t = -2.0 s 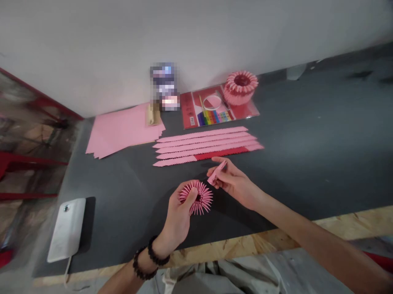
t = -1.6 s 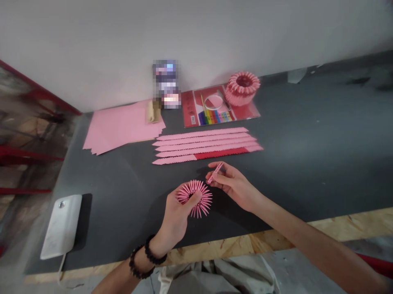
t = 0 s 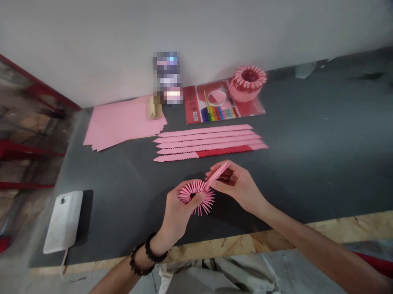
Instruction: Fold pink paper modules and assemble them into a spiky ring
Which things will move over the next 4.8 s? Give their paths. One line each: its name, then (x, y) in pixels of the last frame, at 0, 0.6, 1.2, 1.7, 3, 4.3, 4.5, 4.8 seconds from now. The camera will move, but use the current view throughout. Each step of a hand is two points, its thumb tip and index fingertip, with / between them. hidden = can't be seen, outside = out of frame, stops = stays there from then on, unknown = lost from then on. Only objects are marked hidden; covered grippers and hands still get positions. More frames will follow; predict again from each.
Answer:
short stack of pink paper modules: (217, 174) (218, 177) (226, 173) (218, 174) (220, 175) (221, 181) (223, 180) (228, 169)
left hand: (205, 192)/(201, 185) (204, 191)/(200, 182) (205, 191)/(200, 184) (204, 191)/(200, 184) (206, 193)/(198, 182) (204, 191)/(192, 176) (203, 190)/(192, 177) (205, 189)/(196, 177)
right hand: (210, 184)/(212, 171) (209, 188)/(212, 176) (217, 173)/(223, 171) (215, 177)/(214, 173) (209, 185)/(209, 179) (207, 191)/(207, 185) (210, 186)/(213, 182) (217, 173)/(218, 168)

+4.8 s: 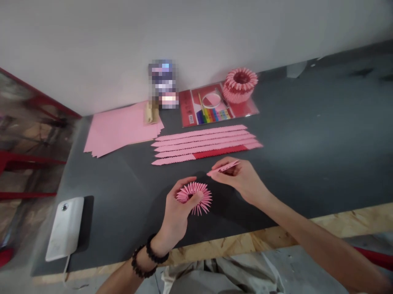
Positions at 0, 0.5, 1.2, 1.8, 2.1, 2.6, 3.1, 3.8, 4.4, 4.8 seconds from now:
spiky pink paper ring: (195, 198) (196, 192) (198, 196) (196, 188) (194, 192) (194, 192) (195, 194) (197, 197) stops
short stack of pink paper modules: (224, 168) (222, 173) (227, 176) (228, 169) (221, 167) (218, 173) (219, 174) (214, 174) stops
left hand: (202, 189)/(194, 177) (198, 189)/(194, 182) (202, 192)/(192, 174) (194, 184)/(192, 177) (199, 189)/(194, 182) (199, 188)/(197, 183) (201, 190)/(199, 183) (204, 192)/(202, 185) (205, 194)/(201, 181) (203, 191)/(201, 187)
right hand: (213, 173)/(215, 168) (211, 178)/(209, 176) (209, 182)/(207, 185) (211, 170)/(215, 174) (210, 175)/(214, 167) (208, 178)/(209, 170) (207, 181)/(210, 175) (206, 187)/(209, 176) (203, 191)/(207, 184) (205, 187)/(208, 180)

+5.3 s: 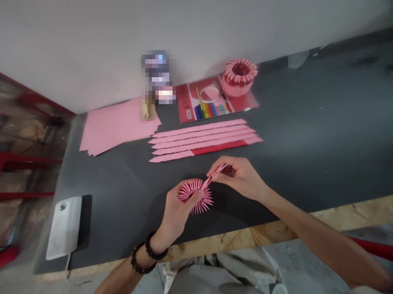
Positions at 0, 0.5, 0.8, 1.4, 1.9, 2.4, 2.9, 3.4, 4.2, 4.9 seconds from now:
spiky pink paper ring: (196, 197) (196, 196) (196, 197) (196, 197) (196, 198) (197, 198) (200, 206) (200, 205) (196, 198) (192, 195)
short stack of pink paper modules: (218, 170) (207, 169) stops
small folded pink paper module: hidden (205, 181) (206, 181) (204, 184) (216, 175) (215, 178) hidden hidden (223, 180) (223, 180)
left hand: (203, 190)/(199, 183) (201, 189)/(198, 183) (202, 190)/(199, 183) (203, 190)/(200, 181) (203, 190)/(200, 181) (203, 189)/(202, 189) (210, 201)/(210, 199) (210, 201)/(209, 192) (203, 193)/(199, 182) (197, 186)/(196, 184)
right hand: (210, 175)/(211, 173) (214, 171)/(206, 164) (211, 178)/(204, 180) (205, 185)/(203, 184) (213, 168)/(212, 174) (211, 177)/(206, 179) (217, 188)/(210, 197) (217, 192)/(211, 200) (207, 189)/(206, 190) (215, 168)/(215, 171)

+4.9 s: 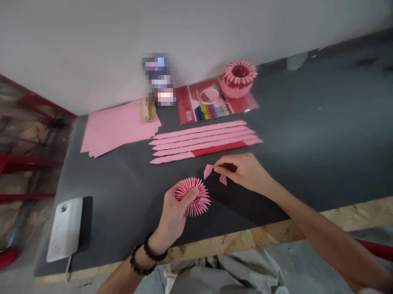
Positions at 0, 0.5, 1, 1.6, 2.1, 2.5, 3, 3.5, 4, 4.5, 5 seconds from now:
small folded pink paper module: (223, 180) (223, 181) (212, 180) (212, 177) (212, 175) (212, 173) (211, 169) (207, 174) (202, 178) (201, 179) (201, 183)
left hand: (199, 187)/(197, 185) (200, 187)/(199, 184) (202, 190)/(199, 182) (206, 194)/(204, 184) (199, 186)/(193, 181) (203, 189)/(199, 184) (202, 190)/(199, 184) (201, 190)/(199, 186) (201, 190)/(198, 185) (202, 190)/(199, 185) (205, 192)/(202, 188)
right hand: (216, 169)/(216, 172) (225, 182)/(222, 183) (214, 181)/(210, 185) (207, 184)/(207, 187) (212, 170)/(205, 168) (210, 173)/(209, 171) (212, 167)/(216, 169) (211, 172)/(210, 172) (207, 179)/(207, 173) stops

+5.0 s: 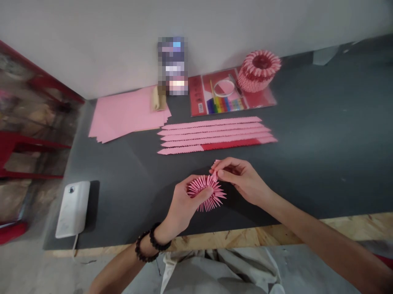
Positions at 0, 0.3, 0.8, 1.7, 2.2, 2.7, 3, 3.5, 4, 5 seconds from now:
spiky pink paper ring: (206, 193) (207, 193) (206, 193) (203, 188) (200, 183) (197, 183) (197, 184) (203, 189) (203, 190) (205, 192)
small folded pink paper module: (214, 176) (214, 177) (214, 178) (217, 172) (224, 172) (220, 176) (217, 179) (216, 170) (216, 172) (212, 178)
left hand: (214, 186)/(210, 182) (215, 187)/(211, 182) (214, 187)/(211, 180) (211, 184)/(206, 178) (206, 179)/(200, 172) (204, 178)/(197, 172) (205, 180)/(198, 171) (210, 184)/(205, 176) (211, 185)/(205, 176) (211, 186)/(203, 179)
right hand: (217, 173)/(218, 171) (214, 175)/(215, 169) (213, 178)/(215, 173) (220, 169)/(215, 169) (228, 171)/(224, 168) (225, 176)/(220, 174) (222, 180)/(218, 177) (221, 167)/(217, 169) (219, 168)/(220, 173) (213, 176)/(217, 182)

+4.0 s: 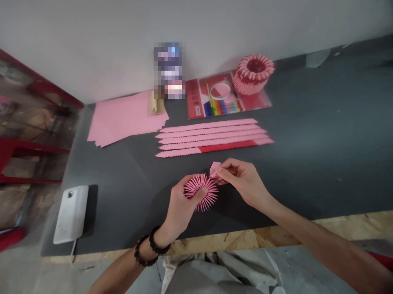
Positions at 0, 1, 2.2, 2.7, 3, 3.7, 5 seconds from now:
spiky pink paper ring: (201, 192) (203, 194) (201, 197) (203, 198) (203, 199) (204, 202) (203, 193)
small folded pink paper module: (213, 174) (210, 181) (209, 184) (211, 184) (218, 175) (216, 185) (218, 171)
left hand: (208, 187)/(203, 178) (209, 188)/(202, 181) (209, 190)/(206, 182) (209, 190)/(209, 183) (208, 189)/(208, 184) (213, 190)/(211, 188) (208, 185)/(202, 176)
right hand: (216, 170)/(217, 175) (211, 179)/(215, 185) (211, 182)/(209, 183) (214, 183)/(210, 186) (218, 176)/(217, 180) (222, 182)/(220, 187) (223, 164)/(226, 168)

